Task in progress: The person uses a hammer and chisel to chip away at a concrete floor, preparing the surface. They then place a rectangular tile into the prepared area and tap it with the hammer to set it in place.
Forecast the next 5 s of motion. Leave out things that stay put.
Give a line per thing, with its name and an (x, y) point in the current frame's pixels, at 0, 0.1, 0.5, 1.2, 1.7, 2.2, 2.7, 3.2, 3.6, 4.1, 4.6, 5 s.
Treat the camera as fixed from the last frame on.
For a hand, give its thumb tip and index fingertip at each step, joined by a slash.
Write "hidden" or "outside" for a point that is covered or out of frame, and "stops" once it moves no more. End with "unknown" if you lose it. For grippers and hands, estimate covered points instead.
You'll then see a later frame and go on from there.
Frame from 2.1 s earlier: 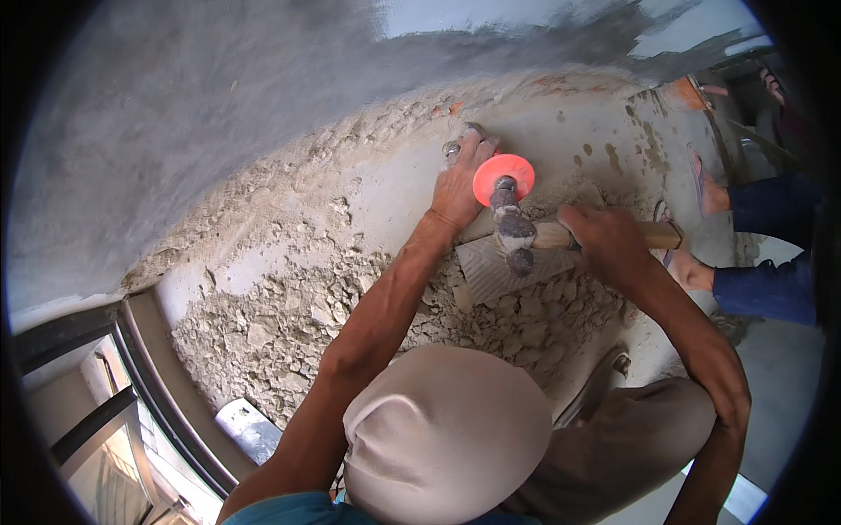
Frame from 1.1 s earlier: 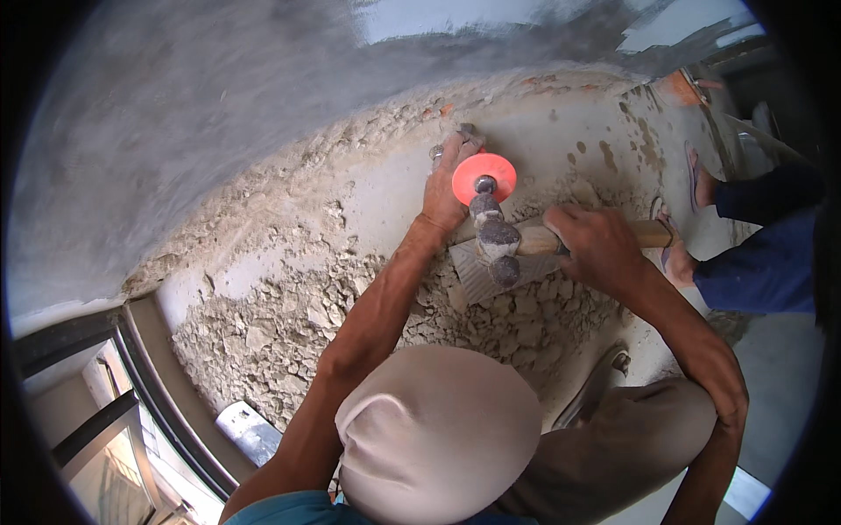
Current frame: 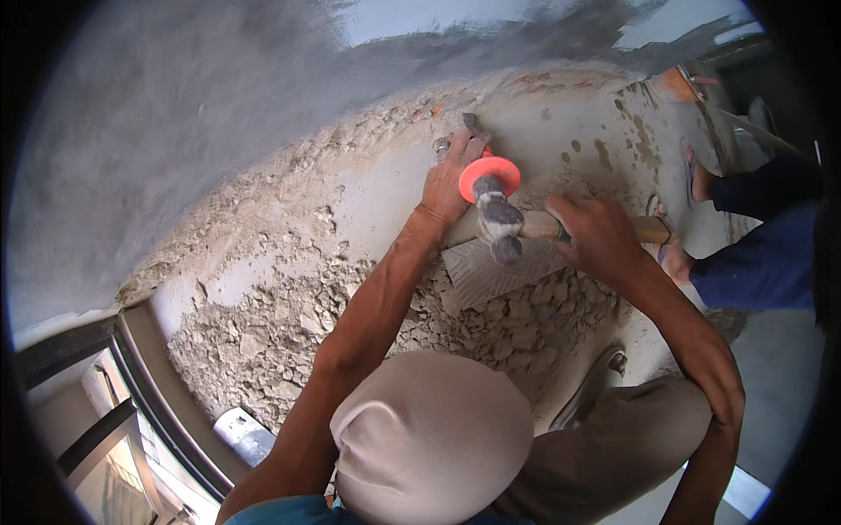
chisel with orange guarded handle: (486, 169) (487, 168) (464, 179) (426, 306) (398, 325) stops
hammer with wooden handle: (539, 226) (545, 235) (557, 271) hidden hidden hidden hidden hidden hidden hidden hidden hidden
left hand: (490, 176)/(487, 140) (491, 176)/(489, 140) (472, 180)/(464, 147) (423, 321)/(416, 300) (244, 246)/(212, 248) (320, 254)/(306, 222) (217, 257)/(187, 259) (230, 245)/(197, 251) (316, 229)/(291, 201) (369, 216)/(337, 184) (384, 194)/(339, 171) (380, 191)/(330, 174)
right hand: (556, 243)/(557, 215) (559, 239)/(559, 213) (570, 285)/(564, 261) (543, 352)/(529, 342) (544, 325)/(539, 316) (548, 318)/(546, 307) (549, 305)/(546, 294) (555, 298)/(552, 288) (558, 295)/(554, 285) (551, 301)/(550, 288) stops

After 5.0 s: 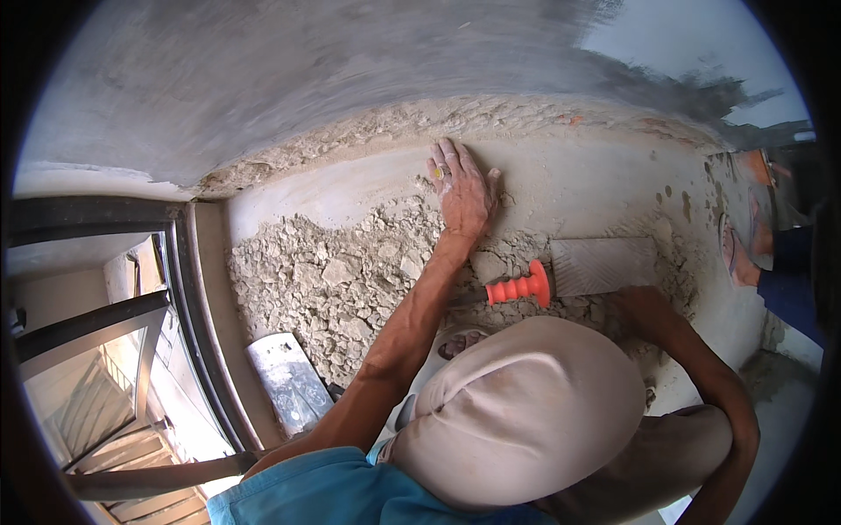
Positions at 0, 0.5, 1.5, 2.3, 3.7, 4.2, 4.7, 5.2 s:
left hand: (506, 171)/(464, 141) (548, 193)/(534, 158) (436, 193)/(409, 160) stops
right hand: (619, 320)/(613, 304) (627, 298)/(620, 283) (543, 178)/(548, 150) (619, 162)/(628, 148) (652, 170)/(662, 168) (564, 176)/(572, 152) (560, 179)/(567, 153) (627, 228)/(618, 213)

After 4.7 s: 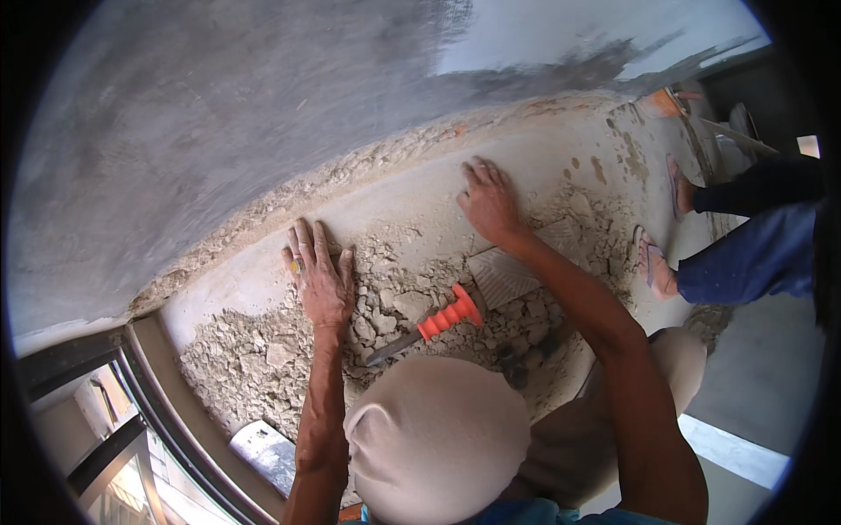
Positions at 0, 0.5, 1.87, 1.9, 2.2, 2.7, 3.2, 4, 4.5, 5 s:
rectangular tile with textured back: (526, 264) (526, 264) (612, 151) (610, 151) (598, 139) (584, 147) (582, 145) (560, 152) (543, 212) (544, 163)
right hand: (461, 191)/(462, 163) (542, 215)/(529, 203) (625, 158)/(626, 153) (622, 158)/(623, 153) (601, 154)/(601, 151) (589, 158)/(587, 150) (590, 157)/(588, 145) (572, 164)/(566, 146) (562, 213)/(548, 202) (560, 177)/(552, 163)

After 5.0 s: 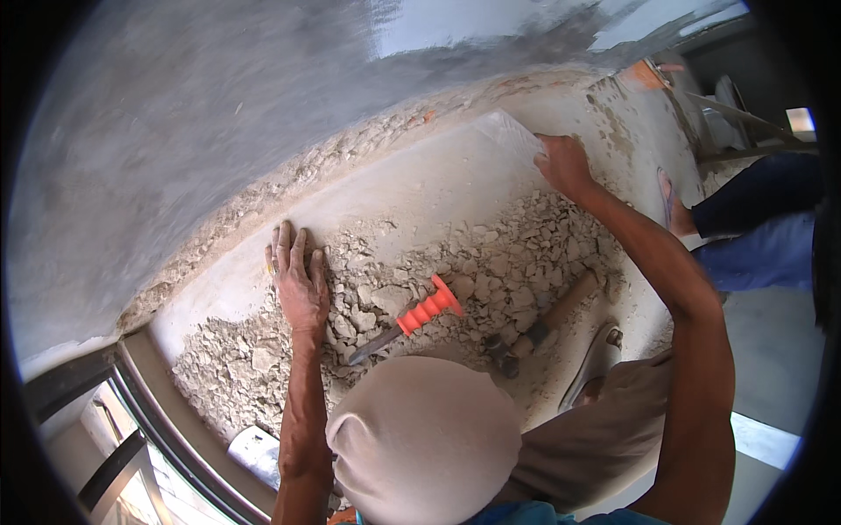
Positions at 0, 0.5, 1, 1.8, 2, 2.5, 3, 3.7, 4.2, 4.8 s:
rectangular tile with textured back: (520, 143) (474, 164) (443, 258) (397, 259) (414, 268) (588, 183) (573, 133) (557, 119) (566, 122) (566, 117)
left hand: (318, 251)/(304, 229) (317, 250)/(303, 229) (314, 248)/(304, 227) (301, 255)/(301, 228) (301, 254)/(300, 228) (309, 250)/(305, 230) (301, 255)/(295, 238) (296, 258)/(291, 245) unknown
right hand: (539, 157)/(530, 143) (492, 176)/(481, 162) (470, 246)/(449, 239) (417, 256)/(405, 248) (426, 261)/(416, 258) (586, 153)/(591, 148) (588, 119)/(593, 129) (571, 110)/(571, 115) (577, 113)/(577, 112) (574, 114)/(578, 115)

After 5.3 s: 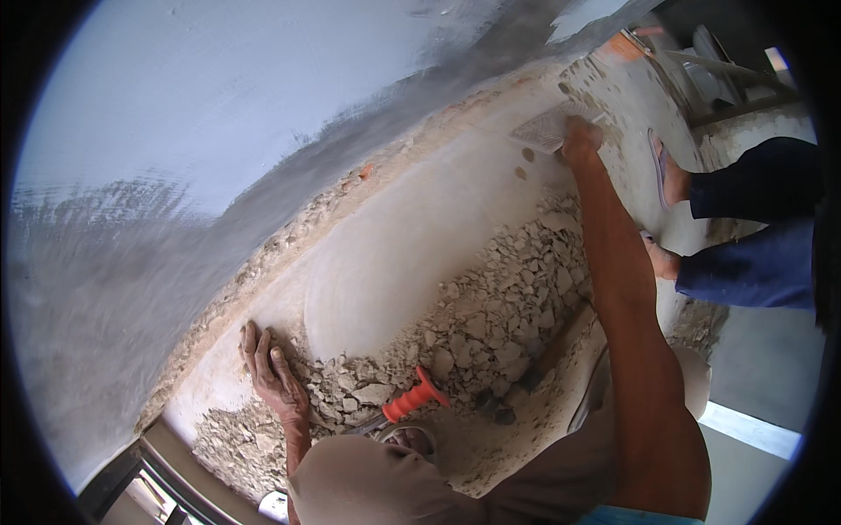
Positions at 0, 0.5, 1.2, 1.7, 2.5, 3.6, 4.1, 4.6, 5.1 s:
rectangular tile with textured back: (555, 127) (568, 97) (559, 98) (567, 90) (566, 85) (562, 84) (560, 80) stops
right hand: (571, 112)/(570, 118) (572, 86)/(577, 94) (563, 75)/(553, 86) (525, 96)/(554, 97) (523, 108)/(558, 102) (518, 100)/(560, 96) (513, 87)/(558, 88) (506, 88)/(553, 86) (504, 90)/(553, 86)

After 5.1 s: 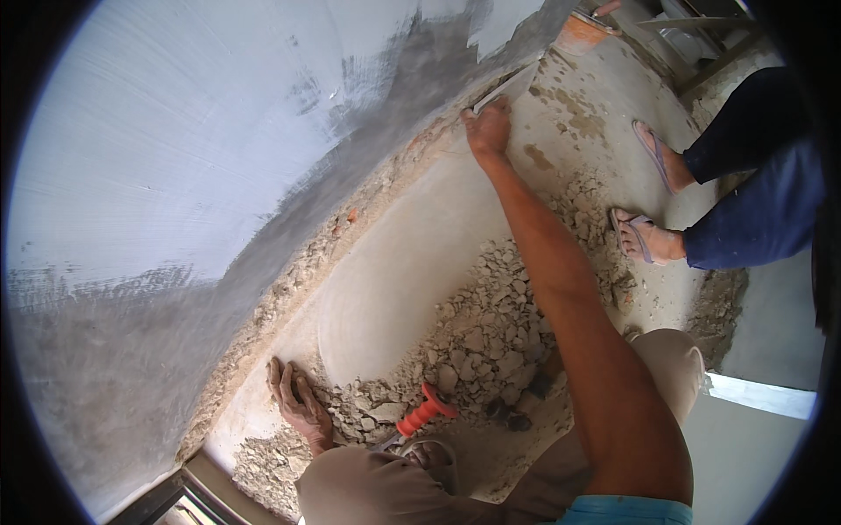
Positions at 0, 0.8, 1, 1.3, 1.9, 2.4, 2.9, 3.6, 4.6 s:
rectangular tile with textured back: (507, 88) (498, 99) (489, 102) (491, 102) (483, 101) stops
right hand: (461, 113)/(506, 97) (455, 124)/(498, 109) (448, 130)/(492, 113) (447, 128)/(489, 111) (444, 123)/(489, 105) (442, 130)/(489, 109) (439, 130)/(485, 110) (439, 131)/(483, 113) (436, 125)/(477, 108)

